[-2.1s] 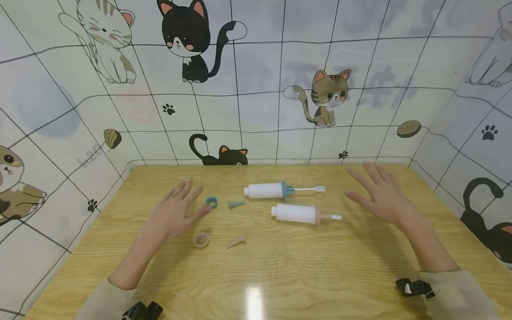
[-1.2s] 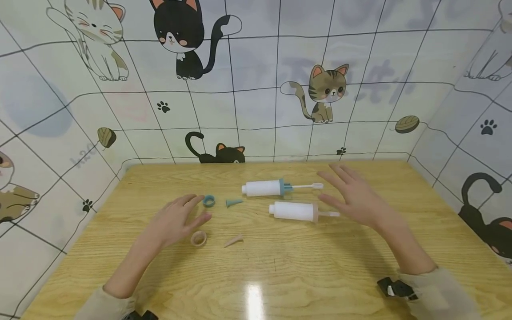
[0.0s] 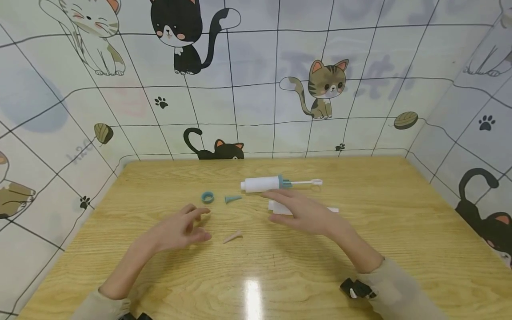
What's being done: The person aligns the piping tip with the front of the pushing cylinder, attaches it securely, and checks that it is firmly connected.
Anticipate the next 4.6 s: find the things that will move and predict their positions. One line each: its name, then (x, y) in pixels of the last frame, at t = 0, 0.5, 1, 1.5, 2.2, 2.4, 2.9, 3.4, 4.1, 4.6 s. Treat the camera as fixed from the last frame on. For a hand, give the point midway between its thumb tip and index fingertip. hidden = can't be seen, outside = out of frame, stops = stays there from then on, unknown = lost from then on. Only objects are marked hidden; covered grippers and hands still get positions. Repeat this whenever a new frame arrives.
pink coupler ring: (198, 235) (198, 235) (202, 231) (203, 230) (205, 228) (206, 225) (211, 217) (218, 207) (224, 206) (225, 206)
pink piping tip: (234, 236) (234, 236) (234, 236) (234, 236) (237, 232) (240, 228) (247, 218) (252, 209) stops
left hand: (213, 223) (212, 232) (211, 233) (212, 232) (213, 231) (214, 228) (220, 220) (226, 210) (230, 209) (235, 209)
right hand: (269, 206) (257, 214) (246, 226) (242, 234) (247, 231) (250, 227) (256, 217) (261, 208) stops

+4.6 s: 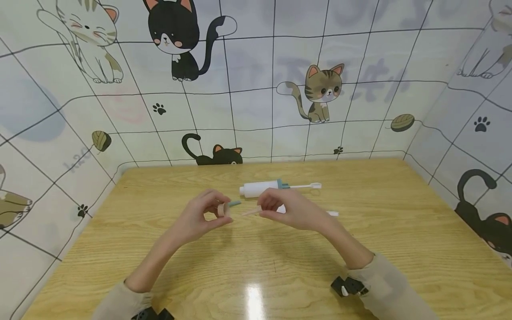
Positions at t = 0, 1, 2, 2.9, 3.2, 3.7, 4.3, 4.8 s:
pink coupler ring: (224, 211) (233, 211) (236, 213) (239, 213) (239, 214) (240, 214) stops
pink piping tip: (252, 212) (248, 209) (246, 212) (240, 214) (236, 215) (234, 217) stops
left hand: (233, 214) (243, 213) (246, 216) (248, 216) (248, 216) (249, 216) (253, 219) (254, 220)
right hand: (262, 213) (258, 213) (255, 214) (249, 217) (250, 217) (250, 219) stops

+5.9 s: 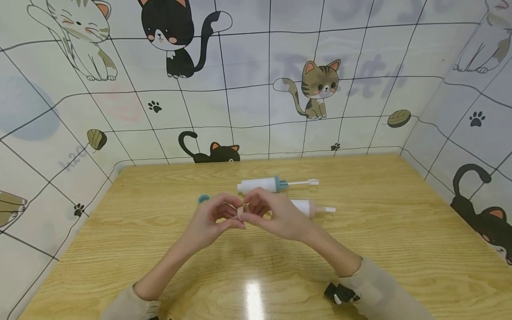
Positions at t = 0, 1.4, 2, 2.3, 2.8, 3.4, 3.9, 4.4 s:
right hand: (245, 213) (246, 211) (246, 212) (246, 211) (252, 202) (269, 198) (282, 193) (286, 199)

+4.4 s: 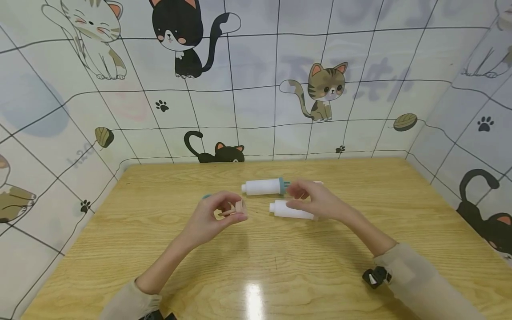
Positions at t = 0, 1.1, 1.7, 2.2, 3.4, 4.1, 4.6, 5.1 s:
pink coupler ring: (240, 207) (241, 207) (241, 208) (240, 208) (245, 210) (250, 216) stops
pink piping tip: (230, 212) (230, 212) (231, 212) (230, 211) (234, 214) (238, 218) stops
white piping cylinder with pink end cap: (297, 210) (297, 216) (301, 210) (302, 202) (294, 209) (290, 215) stops
left hand: (246, 212) (246, 212) (247, 213) (247, 213) (251, 215) (256, 220) (257, 221) (258, 224)
right hand: (291, 200) (290, 217) (292, 209) (296, 200) (284, 212) (279, 218) stops

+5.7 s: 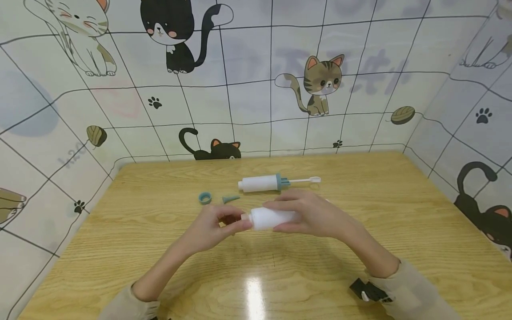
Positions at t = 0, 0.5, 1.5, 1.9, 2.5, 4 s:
left hand: (254, 225) (255, 224) (251, 211) (252, 215) (252, 217) (253, 212)

